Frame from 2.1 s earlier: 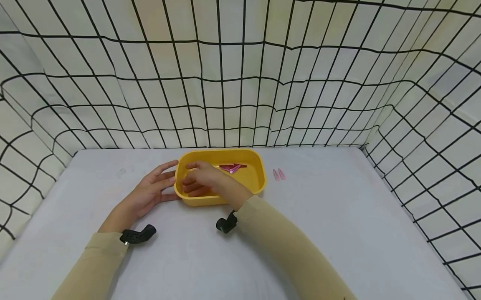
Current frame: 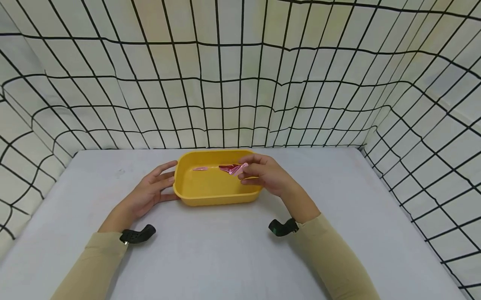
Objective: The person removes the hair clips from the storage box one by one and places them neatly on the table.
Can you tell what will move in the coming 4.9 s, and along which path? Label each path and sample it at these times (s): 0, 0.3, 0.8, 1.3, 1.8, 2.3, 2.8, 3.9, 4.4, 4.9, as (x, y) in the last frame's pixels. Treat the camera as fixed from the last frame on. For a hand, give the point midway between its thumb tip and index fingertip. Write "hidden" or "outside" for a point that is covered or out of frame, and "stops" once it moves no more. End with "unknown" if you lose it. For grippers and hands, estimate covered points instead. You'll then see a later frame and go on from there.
light pink hair clip: (240, 169) (246, 165) (257, 163) (260, 158) (273, 151) (276, 153) (286, 151) (288, 161) (286, 166) (285, 170)
right hand: (232, 167) (242, 165) (246, 164) (253, 154) (257, 151) (262, 152) (271, 151) (278, 159) (275, 165) (276, 169)

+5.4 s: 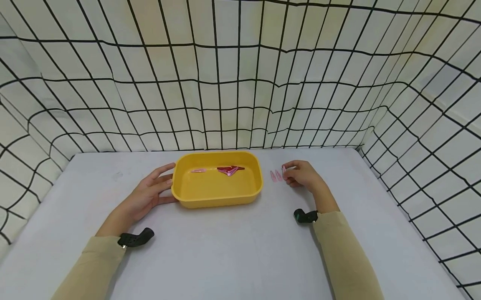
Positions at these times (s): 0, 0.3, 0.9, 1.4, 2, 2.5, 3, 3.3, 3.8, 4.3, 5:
bright pink hair clip: (233, 171) (233, 171) (233, 171) (233, 171) (233, 171) (233, 171) (228, 184) (225, 184) hidden hidden (223, 175)
right hand: (274, 171) (273, 171) (269, 164) (250, 161) (224, 159) (219, 162) (217, 172) (214, 176) (216, 181) (215, 180) (209, 175)

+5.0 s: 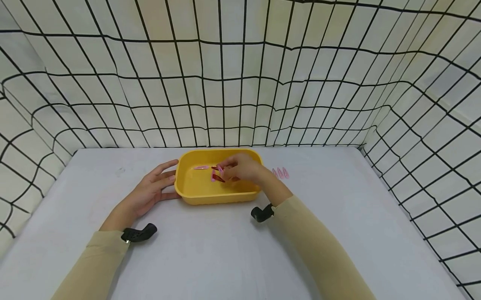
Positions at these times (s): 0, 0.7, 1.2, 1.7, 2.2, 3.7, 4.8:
bright pink hair clip: (225, 172) (240, 162) (258, 161) (268, 158) (273, 158) (292, 165) (291, 170)
right hand: (211, 172) (228, 162) (247, 155) (256, 153) (261, 153) (282, 160) (281, 167)

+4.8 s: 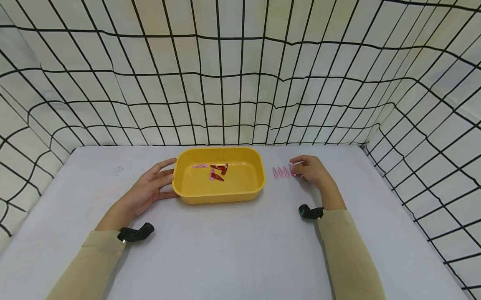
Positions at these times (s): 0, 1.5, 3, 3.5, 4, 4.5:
dark red hair clip: (217, 177) (217, 177) (216, 176) (213, 184) (217, 174) (225, 171)
right hand: (281, 166) (247, 151) (209, 179) (210, 182) (210, 169) (216, 161)

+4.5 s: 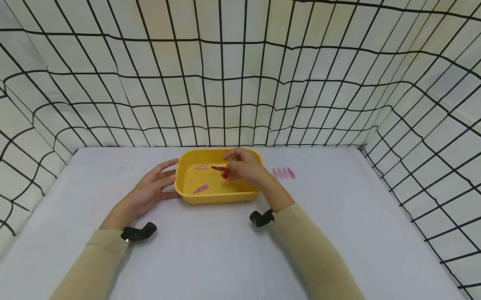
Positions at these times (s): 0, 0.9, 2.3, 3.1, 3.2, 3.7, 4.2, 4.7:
dark red hair clip: (226, 172) (227, 163) (255, 159) (278, 155) (282, 155) (294, 155) (298, 158) (301, 164)
right hand: (217, 162) (218, 158) (245, 155) (267, 151) (271, 150) (282, 150) (287, 154) (290, 160)

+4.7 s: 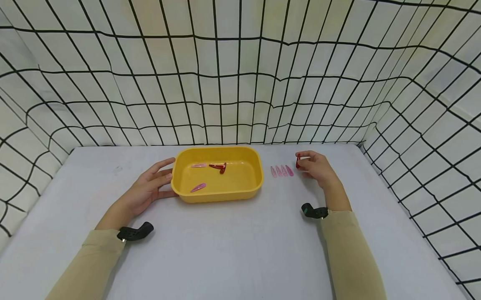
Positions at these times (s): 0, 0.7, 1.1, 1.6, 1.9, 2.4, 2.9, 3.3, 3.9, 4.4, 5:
right hand: (288, 158) (287, 165) (287, 163) (272, 153) (255, 150) (222, 154) (198, 163) (186, 172) (184, 186) (180, 192) (181, 184)

